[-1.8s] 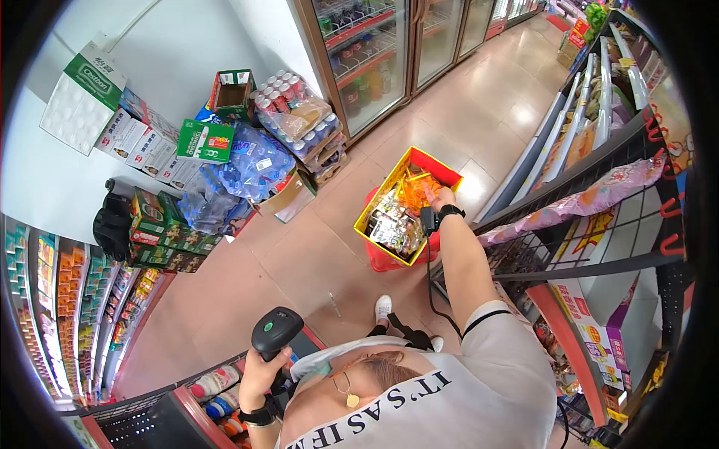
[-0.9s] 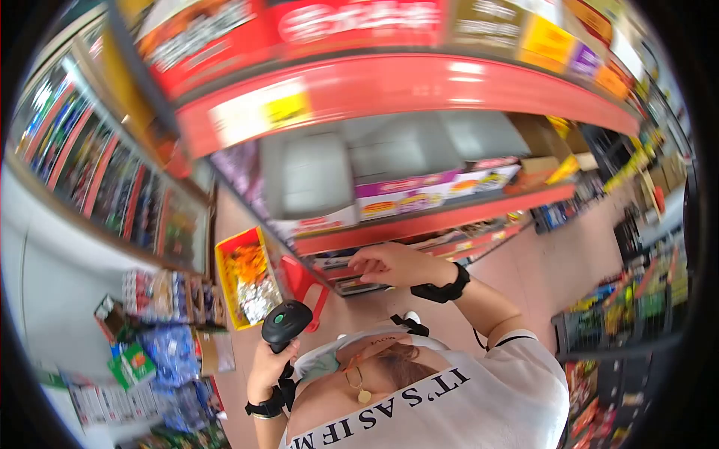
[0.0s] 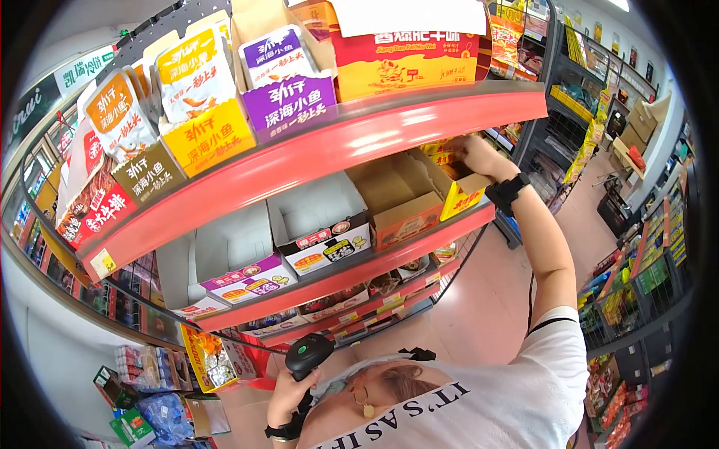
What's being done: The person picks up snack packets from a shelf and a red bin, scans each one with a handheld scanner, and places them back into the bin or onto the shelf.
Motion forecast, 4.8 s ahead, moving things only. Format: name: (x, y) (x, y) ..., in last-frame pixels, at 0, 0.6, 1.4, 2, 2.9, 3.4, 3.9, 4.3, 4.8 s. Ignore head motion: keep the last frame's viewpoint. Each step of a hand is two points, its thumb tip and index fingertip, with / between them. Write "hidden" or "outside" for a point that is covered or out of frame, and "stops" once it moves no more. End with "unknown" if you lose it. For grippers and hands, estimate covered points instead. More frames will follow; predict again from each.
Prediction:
black handheld barcode scanner: (308, 354) (321, 354) (312, 352) (274, 389) (207, 419) (185, 438) outside outside (191, 388)
orange and yellow snack packet: hidden (447, 160) (465, 181) (305, 333) (204, 371) (224, 365) (214, 344) (209, 340) hidden
left hand: (318, 373)/(316, 371) (334, 373)/(331, 372) (325, 370)/(322, 369) (290, 403)/(288, 403) (219, 431)/(220, 424) (196, 446)/(201, 448) outside outside (202, 401)/(202, 400)
right hand: (461, 154)/(447, 147) (456, 175)/(455, 165) (479, 189)/(466, 175) (327, 335)/(302, 337) (216, 376)/(199, 375) (222, 356)/(222, 356) (221, 342)/(221, 339) (230, 354)/(225, 352) (243, 350)/(241, 344)

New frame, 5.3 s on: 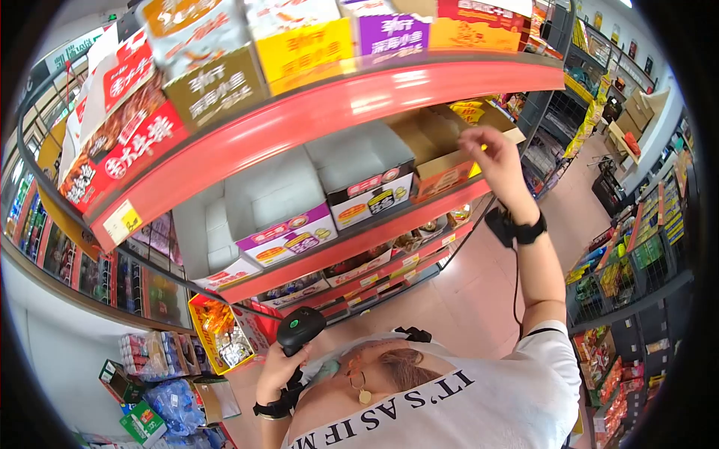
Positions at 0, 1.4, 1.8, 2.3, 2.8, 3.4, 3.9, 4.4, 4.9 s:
black handheld barcode scanner: (300, 328) (358, 316) (358, 315) (339, 350) (293, 387) (214, 409) (207, 443) outside (206, 403)
orange and yellow snack packet: hidden (491, 114) (482, 165) (359, 279) (280, 329) (230, 364) (238, 325) (218, 318) hidden
left hand: (311, 349)/(307, 348) (375, 329)/(368, 330) (376, 330)/(368, 330) (363, 365)/(346, 351) (315, 400)/(308, 392) (229, 419)/(228, 412) (220, 447)/outside outside (219, 413)/(220, 414)
right hand: (468, 144)/(463, 138) (502, 99)/(503, 98) (501, 188)/(507, 184) (392, 290)/(381, 288) (309, 336)/(301, 335) (233, 348)/(230, 346) (243, 315)/(241, 313) (223, 310)/(224, 308) (253, 334)/(252, 334)

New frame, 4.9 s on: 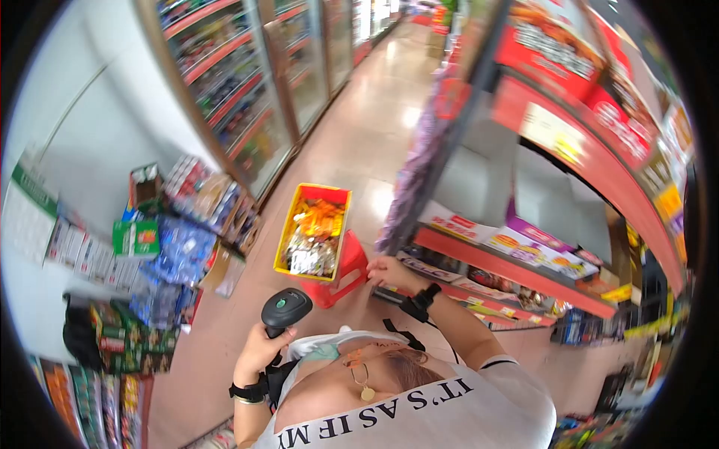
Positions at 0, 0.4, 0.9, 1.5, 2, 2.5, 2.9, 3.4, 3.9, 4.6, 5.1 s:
black handheld barcode scanner: (285, 310) (413, 297) (482, 318) (495, 333) (499, 337) (503, 340) (494, 337) (467, 360) (403, 352) (314, 329) (288, 323)
orange and yellow snack packet: hidden hidden hidden (633, 269) (643, 271) (659, 283) (632, 320) (532, 321) (451, 307) (348, 277) (318, 273)
left hand: (294, 331)/(290, 330) (411, 320)/(406, 316) (478, 338)/(472, 336) (494, 355)/(489, 337) (499, 357)/(489, 353) (500, 361)/(496, 345) (493, 358)/(487, 354) (472, 383)/(463, 365) (412, 376)/(403, 361) (325, 353)/(322, 336) (298, 348)/(297, 331)
right hand: (371, 272)/(368, 270) (537, 299)/(536, 289) (646, 281)/(649, 275) (628, 269)/(629, 265) (646, 267)/(645, 263) (661, 286)/(659, 280) (615, 330)/(620, 322) (521, 336)/(522, 323) (451, 325)/(446, 311) (368, 295)/(354, 280) (337, 293)/(325, 278)

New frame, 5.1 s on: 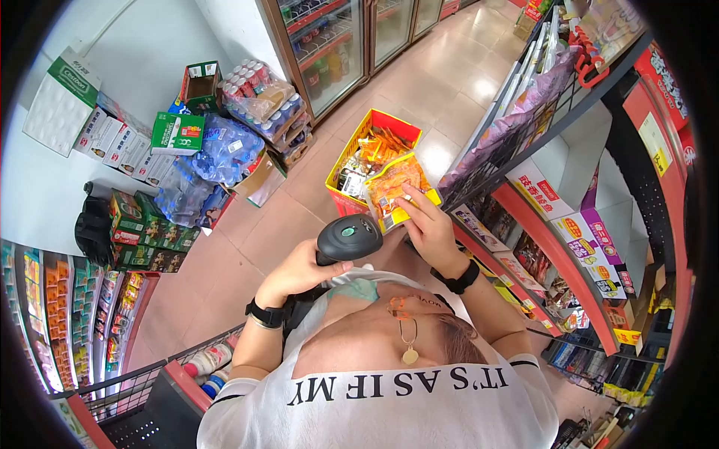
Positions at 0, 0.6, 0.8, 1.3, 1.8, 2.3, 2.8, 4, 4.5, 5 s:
black handheld barcode scanner: (348, 239) (278, 252) (269, 264) (296, 243) (448, 237) (520, 289) (522, 313) (521, 329) (529, 330) (542, 335)
orange and yellow snack packet: (401, 191) (390, 174) (384, 164) (388, 149) hidden hidden hidden hidden hidden hidden
orange and yellow snack packet: hidden hidden hidden hidden hidden hidden hidden (643, 315) (656, 341) (588, 333)
left hand: (352, 269)/(353, 251) (290, 273)/(287, 279) (281, 282)/(279, 288) (305, 267)/(301, 268) (440, 262)/(437, 255) (508, 309)/(508, 301) (514, 332)/(511, 326) (514, 350)/(506, 343) (520, 351)/(514, 343) (535, 359)/(531, 341)
right hand: (407, 220)/(402, 201) (404, 177)/(402, 174) (401, 169)/(401, 166) (403, 184)/(397, 184) (533, 273)/(531, 265) (646, 341)/(651, 338) (633, 325)/(637, 312) (640, 319)/(643, 319) (658, 352)/(658, 350) (589, 344)/(593, 337)

